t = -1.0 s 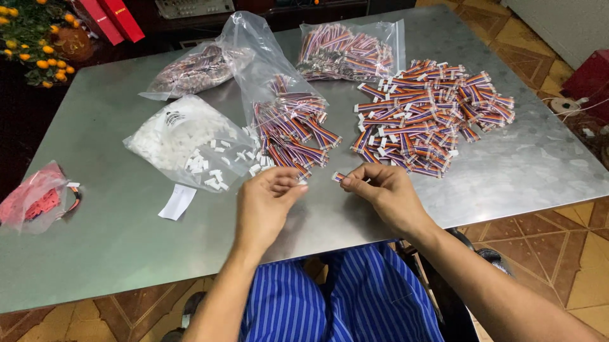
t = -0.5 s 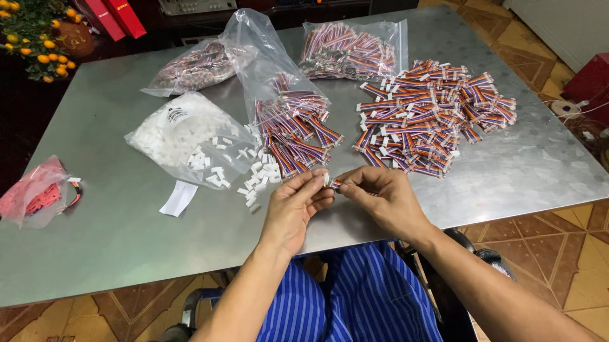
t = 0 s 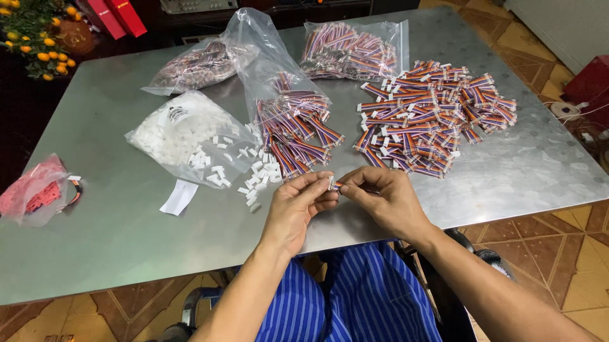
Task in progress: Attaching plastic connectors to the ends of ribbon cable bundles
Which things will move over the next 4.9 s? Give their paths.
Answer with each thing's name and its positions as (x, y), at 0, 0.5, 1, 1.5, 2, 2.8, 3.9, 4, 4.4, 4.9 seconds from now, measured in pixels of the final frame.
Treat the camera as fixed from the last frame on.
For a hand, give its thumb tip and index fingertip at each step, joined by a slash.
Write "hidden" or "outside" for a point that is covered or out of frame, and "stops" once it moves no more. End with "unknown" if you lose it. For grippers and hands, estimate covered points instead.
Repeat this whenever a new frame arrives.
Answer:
left hand: (328, 181)/(331, 173) (328, 183)/(332, 177) (333, 187)/(334, 177) (329, 192)/(333, 179) (330, 191)/(333, 179) (329, 192)/(332, 180) (330, 183)/(335, 192) (333, 184)/(337, 194) (327, 180)/(329, 197) (327, 180)/(329, 197)
right hand: (341, 188)/(344, 194) (345, 188)/(344, 193) (346, 192)/(348, 201) (343, 192)/(343, 200) (339, 191)/(340, 198) (340, 192)/(341, 198) (335, 190)/(334, 197) (337, 189)/(336, 197) (333, 197)/(335, 201) (332, 195)/(332, 203)

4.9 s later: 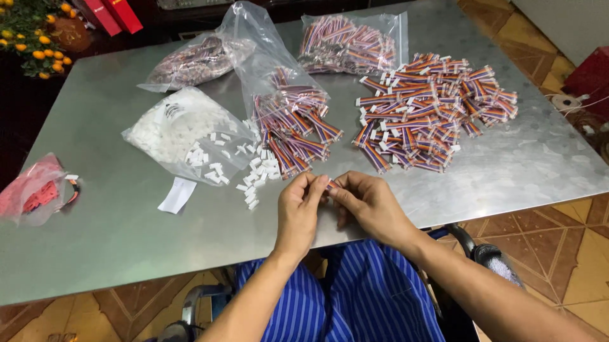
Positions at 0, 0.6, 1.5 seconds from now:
multicolored ribbon cable: (326, 128) (326, 128) (330, 155)
left hand: (325, 177)/(327, 194) (303, 163)/(312, 168) (325, 184)/(326, 179)
right hand: (330, 192)/(330, 200) (374, 142)/(370, 138) (326, 174)/(328, 176)

